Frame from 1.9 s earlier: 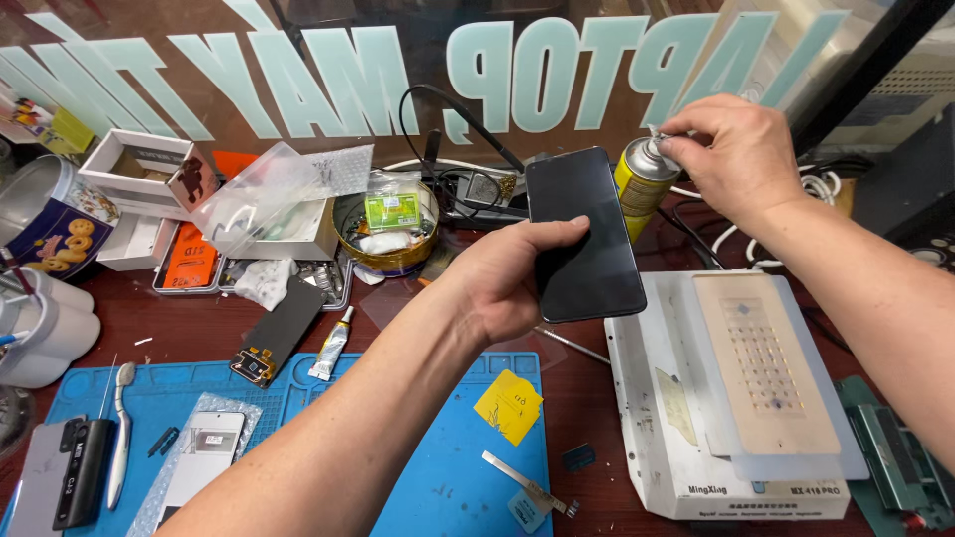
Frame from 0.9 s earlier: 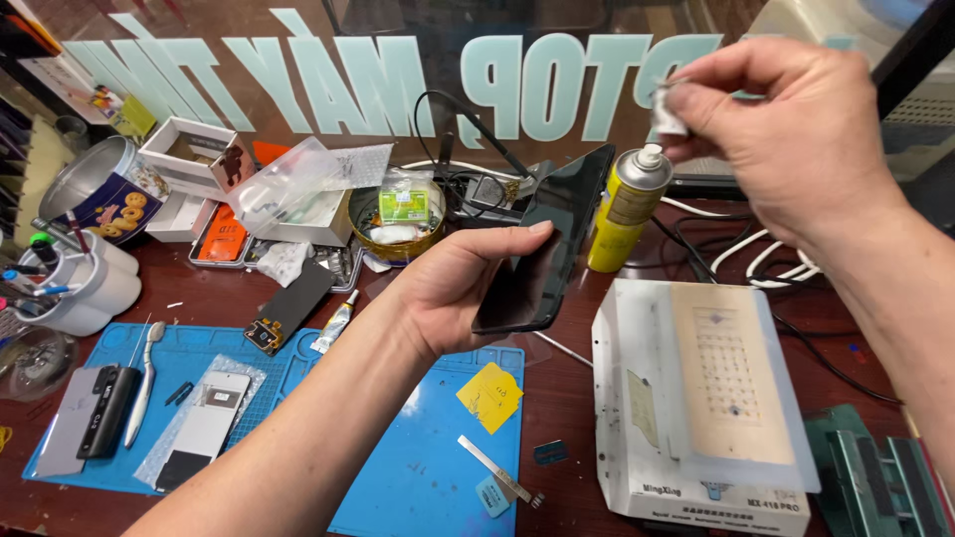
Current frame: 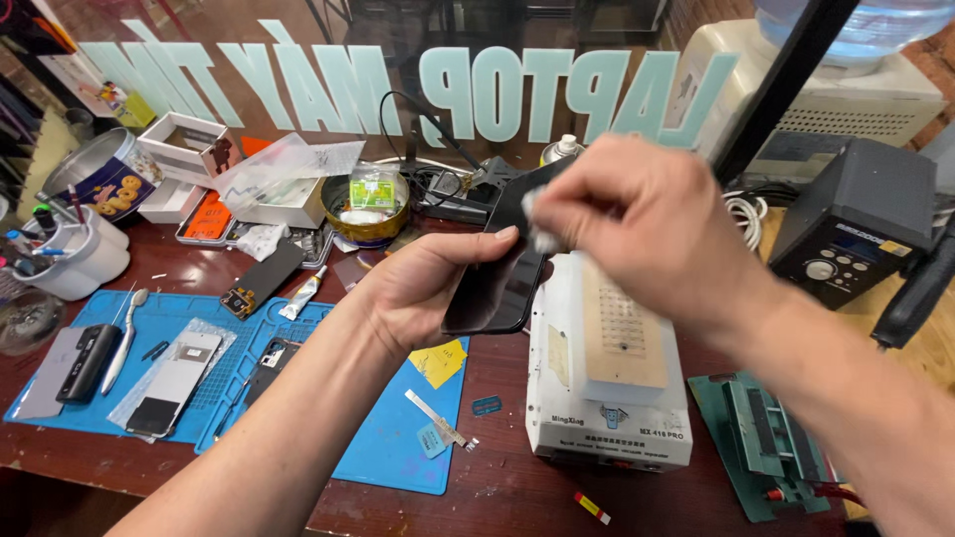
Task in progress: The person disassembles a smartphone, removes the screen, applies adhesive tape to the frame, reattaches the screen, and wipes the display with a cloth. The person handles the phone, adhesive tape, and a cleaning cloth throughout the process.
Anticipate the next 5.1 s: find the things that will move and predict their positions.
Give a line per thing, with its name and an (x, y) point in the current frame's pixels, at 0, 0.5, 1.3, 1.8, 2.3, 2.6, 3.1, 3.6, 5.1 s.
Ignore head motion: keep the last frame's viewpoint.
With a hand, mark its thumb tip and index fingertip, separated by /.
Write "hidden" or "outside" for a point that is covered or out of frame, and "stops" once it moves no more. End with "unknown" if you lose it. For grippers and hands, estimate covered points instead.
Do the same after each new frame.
black smartphone with open back: (507, 254) (472, 263) (469, 247) (468, 242) (467, 240) (463, 244) (483, 232) (485, 232) (482, 292)
small grey cleaning cloth: (540, 221) (464, 247) (605, 133) (571, 129) (481, 107) (455, 161) (507, 129) (555, 159) (607, 226)
left hand: (503, 232)/(532, 242) (465, 239)/(495, 247) (469, 241)/(483, 236) (470, 246)/(482, 235) (469, 244)/(479, 237) (467, 253)/(476, 240) (484, 244)/(495, 231) (490, 247)/(501, 236) (478, 305)/(502, 285)
right hand: (526, 209)/(532, 205) (457, 244)/(466, 240) (608, 132)/(609, 124) (576, 145)/(577, 140) (503, 110)/(503, 105) (454, 163)/(452, 150) (532, 132)/(536, 127) (573, 150)/(549, 140) (559, 210)/(574, 228)

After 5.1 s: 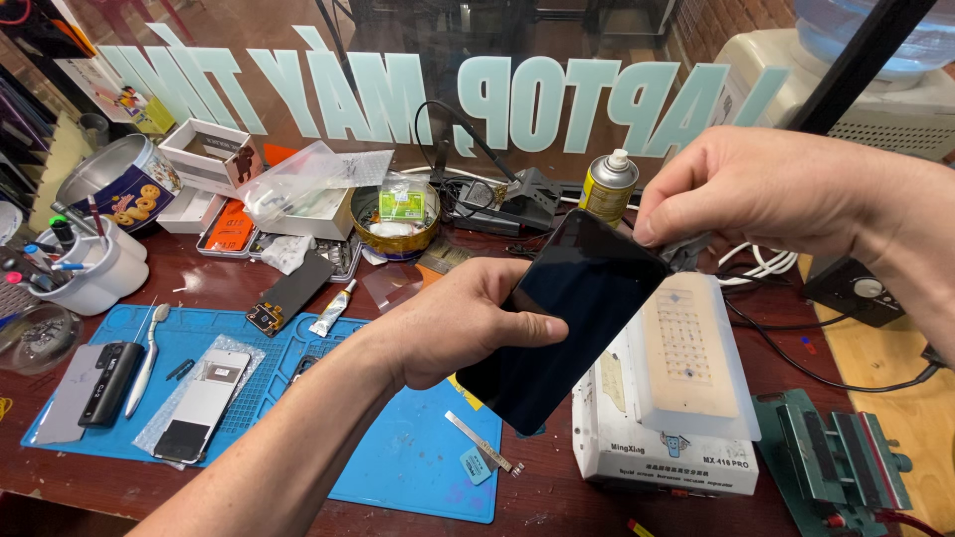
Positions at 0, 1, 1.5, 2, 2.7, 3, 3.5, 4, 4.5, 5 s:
black smartphone with open back: (564, 318) (566, 324) (563, 328) (563, 332) (557, 339) (555, 339) (553, 322) (569, 317) (596, 340) (577, 335)
small grey cleaning cloth: (686, 251) (696, 263) (690, 274) (686, 281) (679, 290) (681, 290) (661, 261) (648, 229) (601, 247) (585, 255)
left hand: (565, 332)/(580, 310) (564, 338)/(584, 317) (561, 345)/(577, 326) (561, 348)/(577, 329) (558, 355)/(568, 342) (556, 355)/(571, 339) (559, 329)/(578, 298) (577, 323)/(588, 290) (599, 337)/(603, 310) (583, 336)/(584, 311)
right hand: (637, 235)/(648, 252) (644, 243)/(658, 259) (640, 255)/(662, 276) (638, 263)/(663, 281) (635, 275)/(658, 292) (635, 274)/(658, 291) (626, 228)/(615, 241) (609, 234)/(606, 219) (590, 273)/(589, 260) (573, 280)/(574, 269)

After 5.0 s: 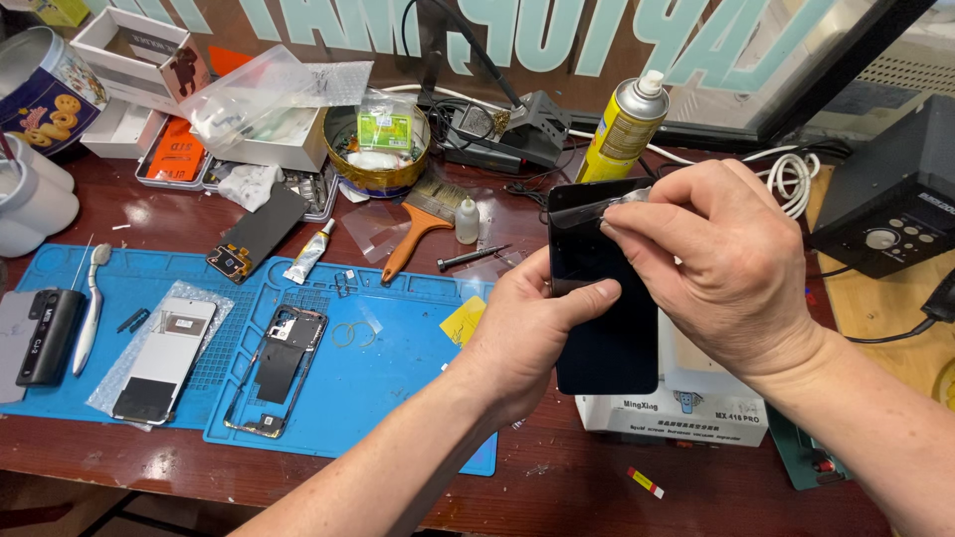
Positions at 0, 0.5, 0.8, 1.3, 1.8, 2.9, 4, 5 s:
black smartphone with open back: (606, 288) (604, 284) (603, 277) (598, 269) (594, 302) (602, 305) (526, 215) (552, 162)
small grey cleaning cloth: (634, 197) (636, 195) (643, 195) (700, 204) (734, 234) (764, 245) (655, 72) (548, 76)
left hand: (614, 290)/(614, 261) (603, 244)/(617, 239) (610, 260)/(612, 240) (609, 262)/(613, 245) (609, 284)/(612, 251) (625, 300)/(647, 250) (493, 192)/(520, 192) (532, 150)/(530, 139)
right hand: (614, 226)/(619, 213) (615, 227)/(619, 210) (621, 227)/(626, 209) (651, 208)/(664, 141) (678, 207)/(668, 219) (704, 237)/(698, 248) (666, 76)/(667, 58) (560, 85)/(555, 74)

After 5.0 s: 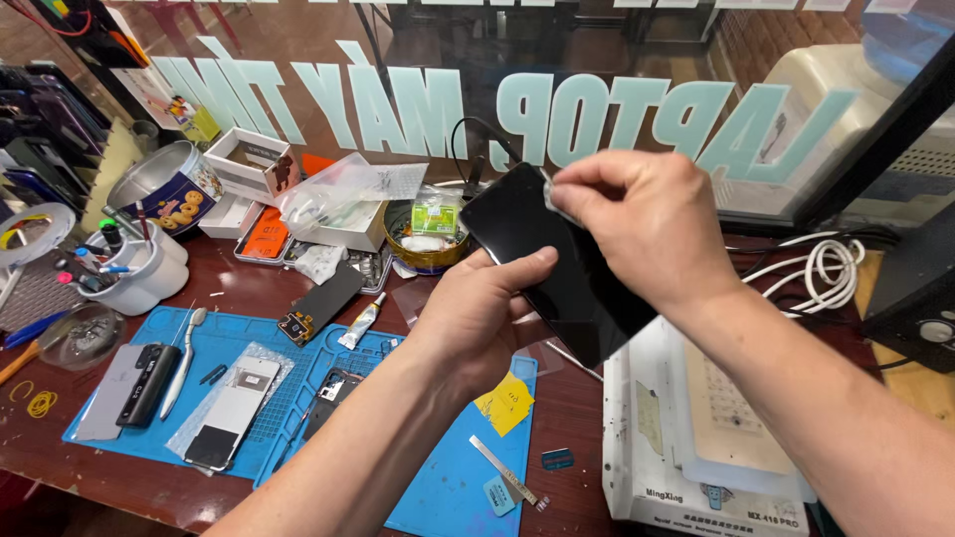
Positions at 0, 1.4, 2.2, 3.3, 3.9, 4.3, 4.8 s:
black smartphone with open back: (560, 265) (603, 355) (548, 317) (549, 277) (566, 315) (580, 319) (540, 271)
small grey cleaning cloth: (554, 197) (598, 235) (687, 186) (547, 185) (598, 203) (635, 216) (695, 237)
left hand: (540, 256)/(542, 245) (619, 316)/(632, 310) (550, 278)/(560, 264) (536, 238)/(538, 219) (550, 261)/(558, 242) (560, 262)/(566, 242) (519, 222)/(528, 209)
right hand: (564, 205)/(560, 195) (626, 244)/(613, 229) (696, 191)/(698, 178) (562, 207)/(562, 203) (570, 216)/(569, 208) (582, 218)/(581, 209) (707, 232)/(700, 220)

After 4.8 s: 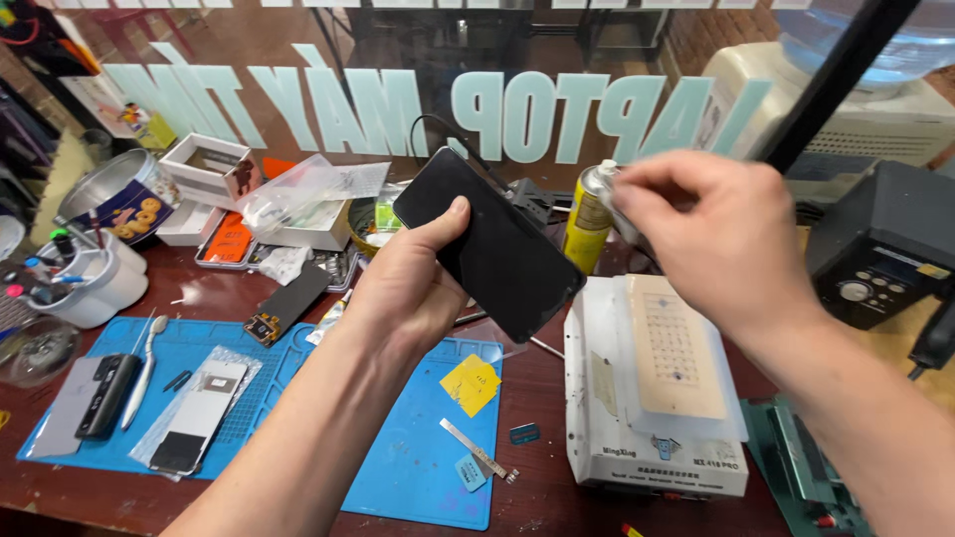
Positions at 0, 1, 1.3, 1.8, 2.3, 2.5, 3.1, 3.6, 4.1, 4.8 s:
black smartphone with open back: (488, 245) (526, 301) (482, 264) (454, 253) (501, 282) (487, 283) (524, 294) (687, 340) (664, 358) (665, 365)
small grey cleaning cloth: (615, 201) (514, 188) (550, 272) (568, 264) (557, 274) (554, 277) (650, 275) (855, 402) (817, 371) (402, 380)
left hand: (465, 200)/(475, 189) (529, 267)/(529, 241) (467, 223)/(474, 207) (426, 219)/(439, 217) (464, 256)/(482, 251) (459, 254)/(477, 252) (491, 253)/(504, 252) (681, 365)/(719, 356) (633, 387)/(685, 375) (407, 374)/(397, 378)
right hand: (623, 195)/(618, 187) (533, 205)/(529, 195) (550, 283)/(553, 271) (581, 270)/(577, 261) (570, 292)/(569, 282) (569, 277)/(565, 269) (659, 280)/(661, 260) (882, 390)/(876, 377) (832, 355)/(828, 343) (615, 317)/(605, 307)

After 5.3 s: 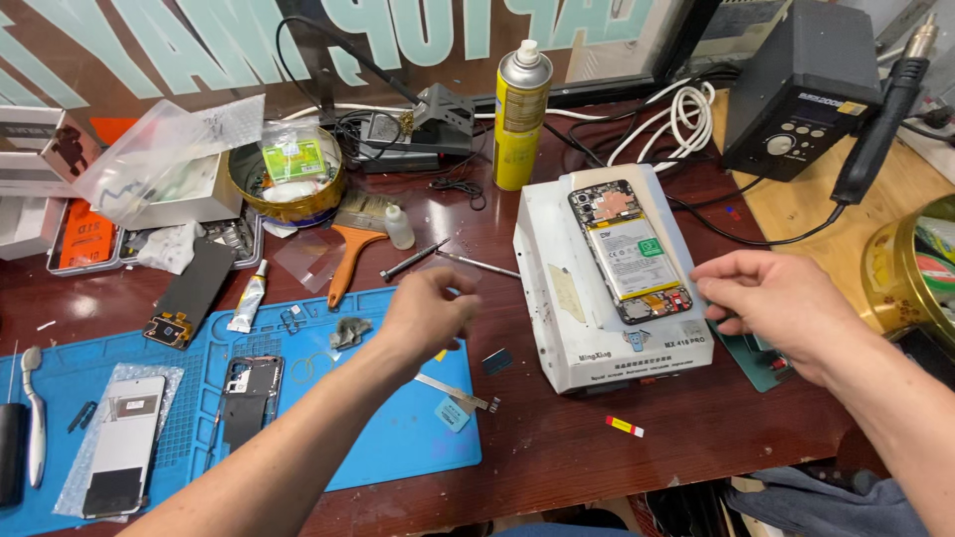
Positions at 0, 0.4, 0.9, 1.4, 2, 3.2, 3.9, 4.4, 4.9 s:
black phone mid-frame: (246, 410) (246, 410) (246, 410) (246, 410) (246, 410) (234, 416) (247, 336) (597, 217) (669, 205)
left hand: (476, 301)/(472, 296) (613, 281)/(553, 233) (621, 268)/(566, 214) (619, 279)/(584, 216) (621, 280)/(591, 223) (277, 422)/(211, 409) (277, 324)/(243, 316) (477, 195)/(543, 202) (620, 236)/(543, 196)
right hand: (701, 285)/(691, 283) (667, 285)/(664, 283) (651, 220)/(637, 197) (625, 233)/(609, 210) (636, 232)/(629, 211) (584, 263)/(625, 171) (615, 228)/(667, 189) (681, 204)/(675, 190) (674, 196)/(657, 193)

